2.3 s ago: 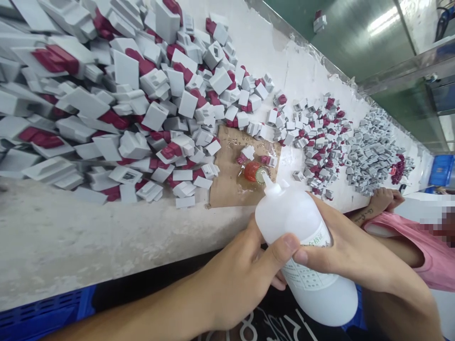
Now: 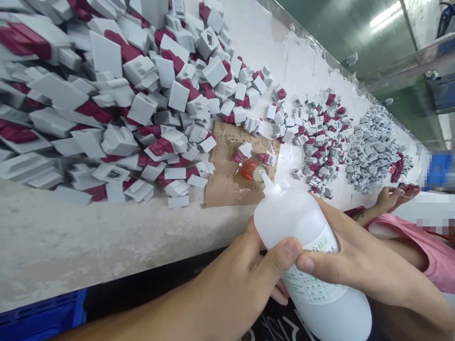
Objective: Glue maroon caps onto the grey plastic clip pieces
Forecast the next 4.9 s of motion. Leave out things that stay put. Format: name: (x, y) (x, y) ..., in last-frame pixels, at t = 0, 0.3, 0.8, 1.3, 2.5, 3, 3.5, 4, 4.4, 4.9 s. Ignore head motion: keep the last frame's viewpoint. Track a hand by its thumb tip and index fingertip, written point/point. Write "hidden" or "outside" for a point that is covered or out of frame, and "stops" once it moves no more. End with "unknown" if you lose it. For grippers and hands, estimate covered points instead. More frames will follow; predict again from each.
large white glue bottle: (313, 261) (312, 262) (312, 261) (307, 256) outside (431, 81) (425, 80) (416, 83) stops
grey clip with maroon cap: hidden hidden hidden hidden hidden hidden (271, 43) (299, 142) (287, 177) (287, 190)
right hand: (287, 272)/(279, 219) (289, 278)/(279, 221) (288, 269)/(280, 222) (287, 267)/(280, 214) outside (448, 56)/(447, 85) (415, 72)/(435, 90) unknown

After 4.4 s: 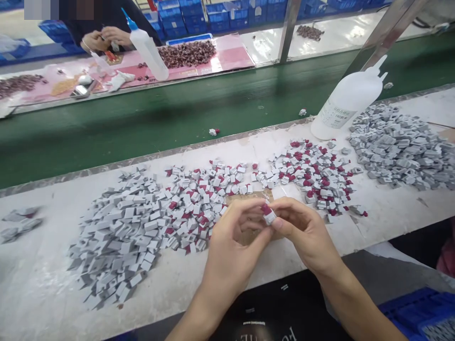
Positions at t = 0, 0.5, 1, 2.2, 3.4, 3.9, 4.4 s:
grey clip with maroon cap: (268, 214) (275, 223) (269, 224) (263, 220) (254, 223) (253, 217) (246, 216)
small grey plastic block: hidden hidden hidden (164, 221) (225, 224) (231, 219) (238, 215)
left hand: (275, 223)/(268, 204) (209, 223)/(205, 216) (165, 228)/(163, 219) (179, 226)/(177, 217) (234, 224)/(235, 221) (246, 217)/(241, 211) (253, 213)/(253, 210)
right hand: (270, 217)/(266, 210) (280, 225)/(277, 223) (278, 225)/(274, 223) (272, 222)/(268, 220) (266, 225)/(260, 222) (269, 216)/(271, 211) (262, 216)/(263, 210)

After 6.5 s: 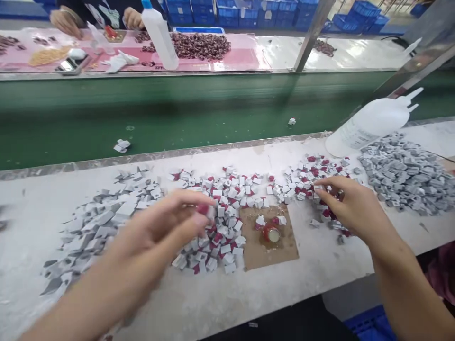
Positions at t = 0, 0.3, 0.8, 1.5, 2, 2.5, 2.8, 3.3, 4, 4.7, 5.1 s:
grey clip with maroon cap: (206, 212) (294, 248) (307, 281) (300, 259) (287, 254) (303, 254) (301, 253) (290, 262) (186, 150) (159, 172) (159, 172)
grey clip with maroon cap: (291, 121) (291, 121) (291, 121) (291, 121) (291, 121) (291, 121) (291, 121) (291, 121) (213, 131) (307, 249) (310, 248)
small grey plastic block: hidden hidden hidden hidden (170, 270) (282, 287) (300, 291) (293, 289) (203, 215) (155, 176) (155, 176)
left hand: (201, 215)/(203, 207) (284, 238)/(289, 236) (301, 272)/(301, 266) (154, 263)/(142, 277) (177, 268)/(161, 275) (279, 259)/(271, 247) (294, 251)/(292, 243) (289, 258)/(283, 248) (195, 150)/(189, 147) (171, 191)/(170, 179) (166, 188)/(157, 189)
right hand: (317, 190)/(313, 188) (321, 193)/(313, 184) (307, 272)/(303, 267) (305, 259)/(301, 250) (291, 250)/(285, 244) (304, 250)/(303, 242) (302, 249)/(301, 241) (285, 253)/(280, 248) (215, 138)/(208, 134) (304, 253)/(296, 247) (312, 262)/(305, 245)

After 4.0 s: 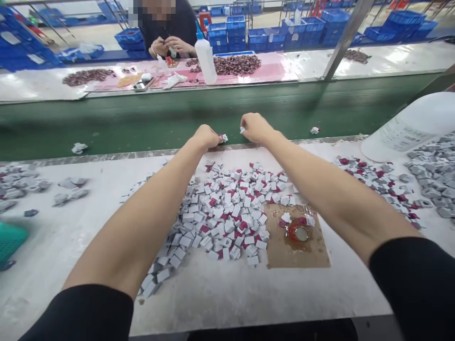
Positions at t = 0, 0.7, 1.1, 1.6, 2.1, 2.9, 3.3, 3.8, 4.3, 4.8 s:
grey clip with maroon cap: (223, 138) (204, 149) stops
grey clip with maroon cap: (242, 130) (342, 252) (346, 257) (343, 251) (332, 245) (327, 242) (340, 244) (327, 242) (231, 191) (218, 137)
grey clip with maroon cap: (315, 130) (315, 130) (315, 130) (315, 130) (315, 130) (315, 130) (315, 130) (315, 130) (315, 130) (236, 125)
small grey plastic block: (241, 180) (200, 152) stops
small grey plastic block: hidden hidden hidden (231, 190) (277, 264) (246, 286) (315, 243) (313, 238) (226, 191) (221, 172)
left hand: (226, 145)/(221, 142) (204, 177)/(202, 169) (200, 174)/(193, 175) (234, 194)/(223, 183) (273, 274)/(269, 258) (242, 293)/(241, 282) (322, 244)/(321, 233) (323, 244)/(318, 233) (239, 193)/(237, 184) (221, 144)/(216, 137)
right hand: (245, 135)/(238, 131) (338, 248)/(327, 243) (346, 268)/(336, 250) (340, 253)/(335, 241) (328, 246)/(324, 237) (325, 244)/(325, 236) (343, 246)/(338, 234) (325, 240)/(323, 229) (248, 174)/(240, 160) (233, 132)/(228, 129)

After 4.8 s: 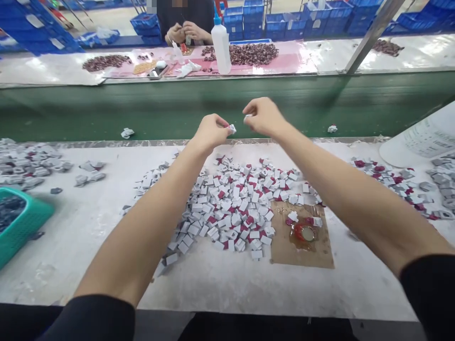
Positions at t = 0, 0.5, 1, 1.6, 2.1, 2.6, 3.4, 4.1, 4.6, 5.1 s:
grey clip with maroon cap: (231, 129) (236, 140) stops
grey clip with maroon cap: (248, 117) (290, 176) (349, 258) (332, 245) (324, 244) (343, 246) (320, 234) (241, 129) (233, 152) (233, 152)
grey clip with maroon cap: (332, 128) (332, 128) (332, 128) (332, 128) (332, 128) (332, 128) (332, 128) (260, 128) (295, 175) (354, 254)
small grey plastic block: (235, 165) (231, 147) stops
small grey plastic block: hidden hidden hidden (271, 260) (273, 279) (317, 255) (318, 235) (257, 177) (230, 151) (230, 151)
left hand: (232, 136)/(228, 129) (221, 157)/(222, 150) (199, 211)/(199, 212) (268, 264)/(269, 254) (270, 280)/(272, 270) (311, 257)/(312, 248) (311, 230)/(312, 223) (244, 128)/(239, 128) (206, 170)/(205, 161) (201, 197)/(199, 196)

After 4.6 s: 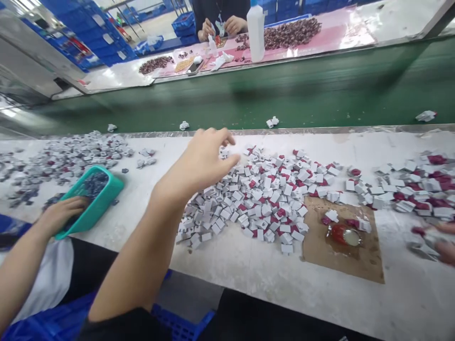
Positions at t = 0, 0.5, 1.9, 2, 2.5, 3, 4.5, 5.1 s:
grey clip with maroon cap: (334, 165) (416, 268) (383, 250) (406, 258) (434, 267) (412, 237) (304, 122) (304, 122)
grey clip with maroon cap: (426, 116) (426, 116) (426, 116) (426, 116) (426, 116) (426, 116) (413, 266) (393, 245)
small grey plastic block: hidden hidden (335, 255) (351, 247) (402, 250) (368, 223) (300, 124) (300, 124)
left hand: (237, 156)/(236, 147) (232, 182)/(229, 181) (327, 257)/(337, 252) (351, 253)/(352, 243) (416, 264)/(403, 244) (368, 229)/(371, 222) (222, 166)/(216, 163) (301, 234)/(306, 228)

